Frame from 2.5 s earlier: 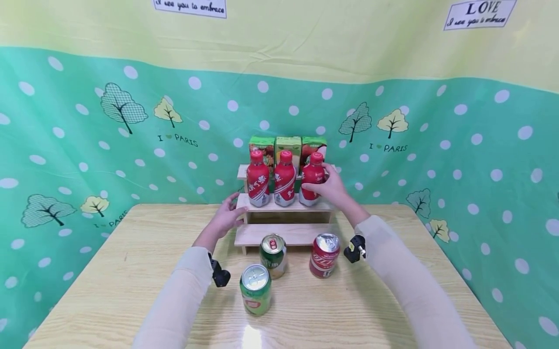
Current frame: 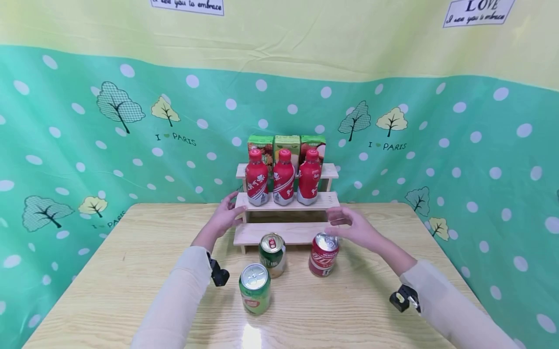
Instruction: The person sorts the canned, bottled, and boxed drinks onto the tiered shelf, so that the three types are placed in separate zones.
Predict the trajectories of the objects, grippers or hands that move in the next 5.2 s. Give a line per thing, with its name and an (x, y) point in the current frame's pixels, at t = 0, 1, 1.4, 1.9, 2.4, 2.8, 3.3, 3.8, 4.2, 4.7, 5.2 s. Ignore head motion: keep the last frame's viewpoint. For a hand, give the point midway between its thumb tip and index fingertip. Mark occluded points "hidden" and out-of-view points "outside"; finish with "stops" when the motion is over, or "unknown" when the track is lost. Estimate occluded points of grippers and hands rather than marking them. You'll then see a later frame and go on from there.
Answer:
red cola can: (323, 255) (323, 254) (324, 254) (325, 254) (325, 246) (321, 240) (316, 232) (307, 223) (297, 221) (285, 218) (273, 217)
right hand: (324, 222) (323, 248) (322, 248) (324, 248) (323, 239) (320, 232) (314, 224) (305, 215) (295, 212) (282, 209) (270, 209)

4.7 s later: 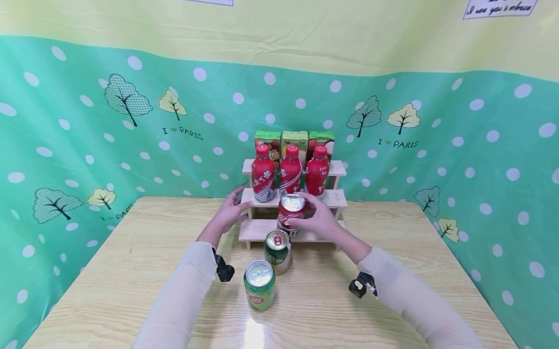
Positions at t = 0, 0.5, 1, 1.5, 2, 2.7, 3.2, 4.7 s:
red cola can: (291, 215) (279, 214) (270, 216) (264, 217) stops
right hand: (288, 206) (276, 206) (267, 206) (261, 204) (262, 203) (275, 218) (281, 238) (274, 246)

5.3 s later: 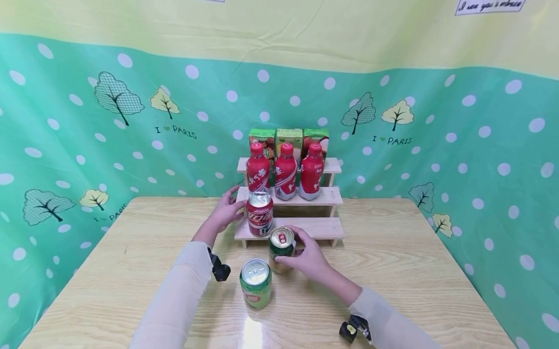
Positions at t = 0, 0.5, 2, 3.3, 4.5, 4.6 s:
dark green and gold can: (281, 248) (292, 240) (297, 217) (288, 213) stops
right hand: (277, 243) (288, 233) (294, 208) (286, 203) (293, 207) (293, 210)

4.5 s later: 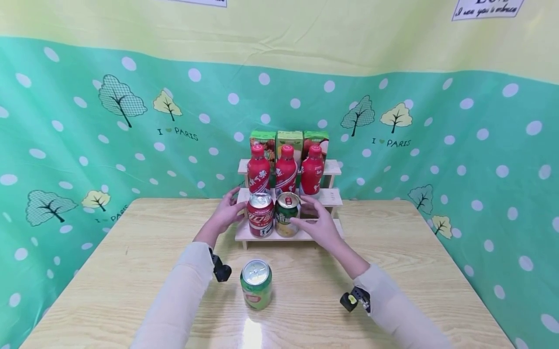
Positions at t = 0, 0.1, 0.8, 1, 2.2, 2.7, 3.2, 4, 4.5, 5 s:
light green soda can: (256, 285) (256, 285) (256, 285) (256, 285) (256, 283) (254, 282) (257, 280) (266, 266) (279, 255) (293, 245)
right hand: (293, 208) (293, 211) (286, 234) (281, 245) (251, 279) (246, 278) (247, 276) (258, 260) (272, 249) (287, 238)

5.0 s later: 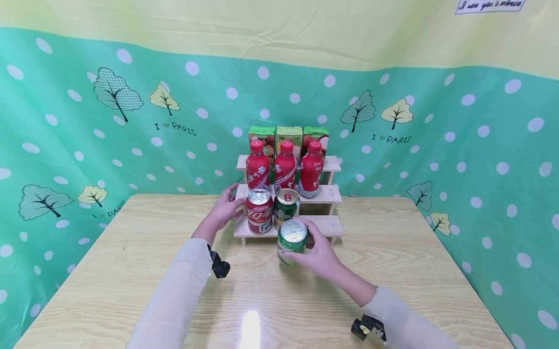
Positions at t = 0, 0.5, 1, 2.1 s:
light green soda can: (292, 242) (306, 231) (317, 220) (319, 212)
right hand: (285, 235) (300, 225) (313, 213) (317, 203)

